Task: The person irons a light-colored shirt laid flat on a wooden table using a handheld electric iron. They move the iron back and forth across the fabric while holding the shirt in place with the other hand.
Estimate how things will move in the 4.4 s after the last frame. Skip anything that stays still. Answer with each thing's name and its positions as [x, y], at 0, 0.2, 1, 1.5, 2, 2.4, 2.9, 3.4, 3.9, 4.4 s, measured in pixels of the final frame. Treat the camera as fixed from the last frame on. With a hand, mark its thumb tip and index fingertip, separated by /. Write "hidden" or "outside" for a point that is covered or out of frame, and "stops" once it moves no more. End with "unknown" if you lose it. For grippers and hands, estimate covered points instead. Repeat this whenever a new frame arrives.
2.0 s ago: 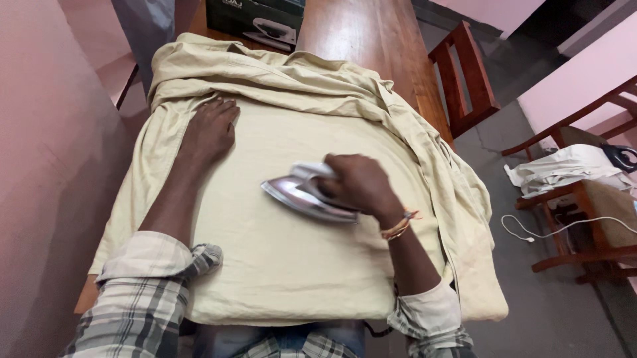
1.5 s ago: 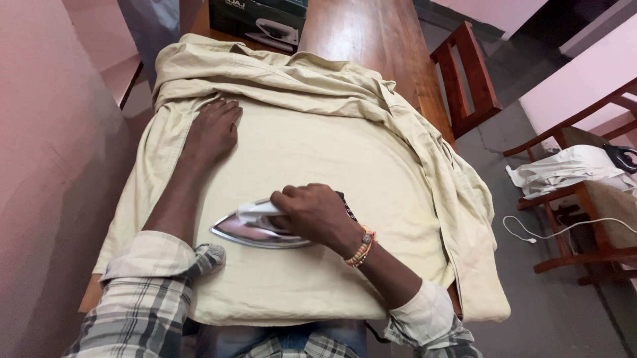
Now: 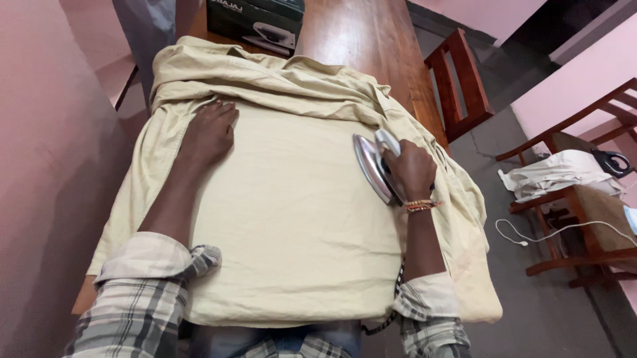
silver and white electric iron: [378, 167] [336, 181] [263, 203] [251, 191] [269, 161] [298, 148] [350, 154] [374, 173] [263, 238] [270, 219]
left hand: [227, 123]/[236, 110] [229, 123]/[237, 111] [238, 125]/[233, 124] [219, 111]/[224, 112] [225, 130]/[226, 123] stops
right hand: [381, 151]/[398, 153] [345, 169]/[359, 165] [262, 189]/[280, 184] [242, 164]/[246, 175] [269, 133]/[266, 139] [303, 119]/[299, 129] [361, 128]/[354, 137] [388, 148]/[380, 154] [262, 216]/[261, 212] [269, 194]/[268, 191]

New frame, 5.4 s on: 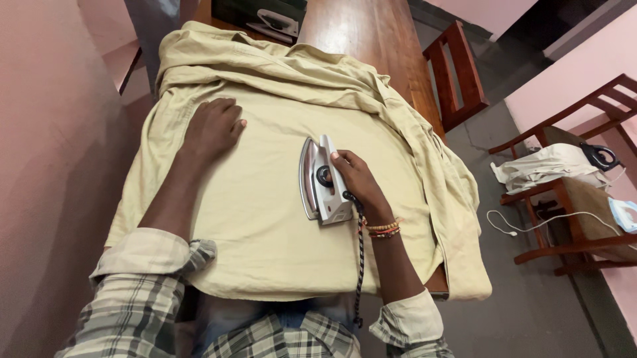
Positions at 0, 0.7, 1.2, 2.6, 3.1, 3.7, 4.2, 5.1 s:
silver and white electric iron: [324, 181] [360, 181] [386, 184] [411, 154] [341, 223] [235, 234] [226, 226] [293, 209]
left hand: [244, 122]/[239, 111] [237, 118]/[233, 104] [238, 119]/[233, 104] [242, 108]/[238, 97] [243, 113]/[242, 106] [216, 141]/[222, 135] [203, 138]/[210, 133] [241, 166]/[232, 146]
right hand: [333, 154]/[327, 159] [371, 156]/[363, 164] [400, 160]/[390, 165] [425, 130]/[419, 138] [354, 207]/[345, 199] [234, 213]/[225, 200] [226, 201]/[219, 182] [302, 187]/[297, 172]

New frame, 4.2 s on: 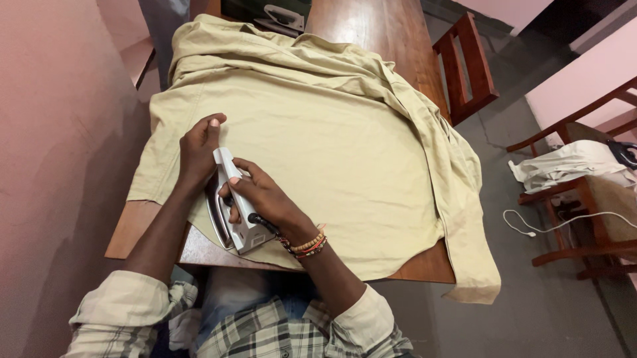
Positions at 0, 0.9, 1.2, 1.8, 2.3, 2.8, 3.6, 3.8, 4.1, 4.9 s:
silver and white electric iron: [234, 204] [300, 192] [320, 189] [356, 196] [385, 201] [413, 205] [378, 223] [316, 230] [260, 217] [276, 211]
left hand: [216, 121]/[222, 118] [251, 152]/[243, 133] [251, 153]/[244, 134] [252, 152]/[245, 132] [250, 152]/[243, 132] [250, 152]/[243, 133] [250, 154]/[243, 135] [250, 154]/[243, 135] [234, 146]/[237, 121] [247, 150]/[244, 135]
right hand: [234, 178]/[229, 162] [308, 170]/[304, 157] [329, 167]/[323, 156] [370, 176]/[363, 165] [402, 182]/[395, 172] [433, 187]/[424, 180] [395, 206]/[389, 188] [329, 215]/[321, 193] [269, 199]/[267, 179] [285, 190]/[285, 176]

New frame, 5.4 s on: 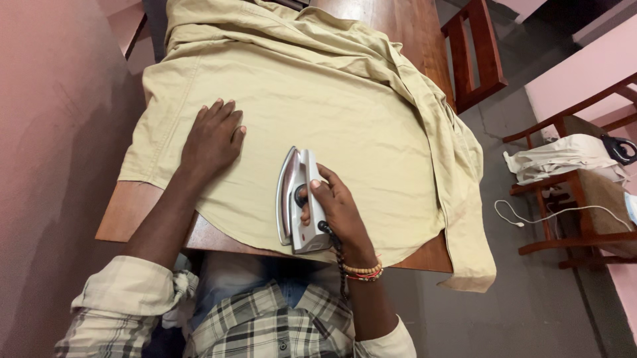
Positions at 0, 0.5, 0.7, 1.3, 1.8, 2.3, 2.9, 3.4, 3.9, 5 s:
silver and white electric iron: [302, 202] [326, 211] [335, 213] [364, 209] [394, 212] [415, 207] [288, 206] [286, 195] [327, 199] [415, 189]
left hand: [242, 130]/[239, 114] [242, 131]/[239, 115] [242, 130]/[239, 115] [242, 131]/[239, 115] [242, 132]/[240, 114] [242, 132]/[241, 115] [266, 165]/[270, 144] [253, 187]/[248, 163] [258, 188]/[248, 161] [259, 191]/[248, 162]
right hand: [315, 181]/[309, 164] [343, 192]/[334, 178] [351, 196]/[343, 182] [384, 193]/[376, 181] [416, 195]/[407, 185] [439, 190]/[428, 187] [299, 189]/[290, 172] [294, 174]/[284, 161] [339, 180]/[328, 169] [437, 171]/[426, 172]

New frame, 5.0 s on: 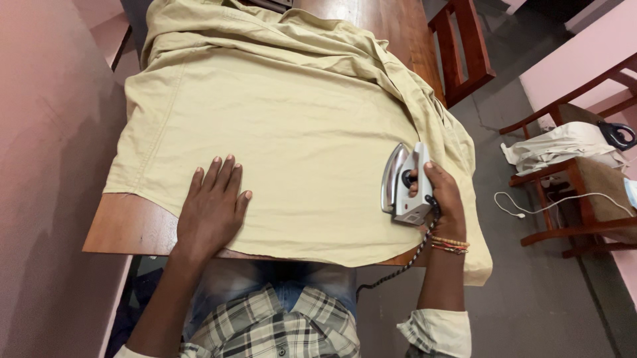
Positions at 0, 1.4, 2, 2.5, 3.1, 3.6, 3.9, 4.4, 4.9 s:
silver and white electric iron: [407, 184] [257, 182] [230, 164] [235, 129] [281, 102] [298, 106] [258, 169] [251, 189] [259, 162]
left hand: [248, 194]/[236, 166] [205, 191]/[189, 152] [217, 187]/[183, 158] [219, 186]/[188, 162] [220, 187]/[188, 163] [216, 187]/[187, 163] [203, 191]/[185, 154] [207, 190]/[200, 153] [242, 187]/[216, 157]
right hand: [427, 164]/[417, 165] [261, 178]/[239, 161] [235, 146]/[238, 139] [253, 105]/[254, 104] [300, 80]/[298, 76] [317, 89]/[318, 83] [270, 149]/[279, 143] [264, 169]/[268, 166] [280, 143]/[280, 139]

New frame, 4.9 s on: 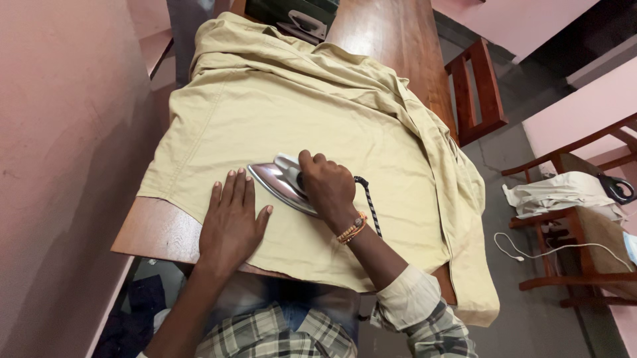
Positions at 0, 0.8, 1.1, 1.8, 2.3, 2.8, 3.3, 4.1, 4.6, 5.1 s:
silver and white electric iron: [288, 184] [319, 164] [339, 167] [377, 147] [360, 156] [289, 230] [289, 208] [319, 173] [348, 156] [373, 146]
left hand: [269, 207]/[247, 175] [270, 209]/[247, 177] [270, 210]/[247, 178] [273, 211]/[249, 178] [262, 206]/[247, 176] [243, 197]/[236, 165] [272, 205]/[244, 172] [276, 211]/[246, 176] stops
right hand: [309, 168]/[310, 165] [341, 150]/[343, 147] [361, 153]/[362, 150] [399, 132]/[401, 130] [380, 143]/[384, 140] [301, 213]/[305, 205] [306, 190]/[307, 187] [343, 157]/[343, 156] [372, 141]/[372, 138] [395, 132]/[395, 130]

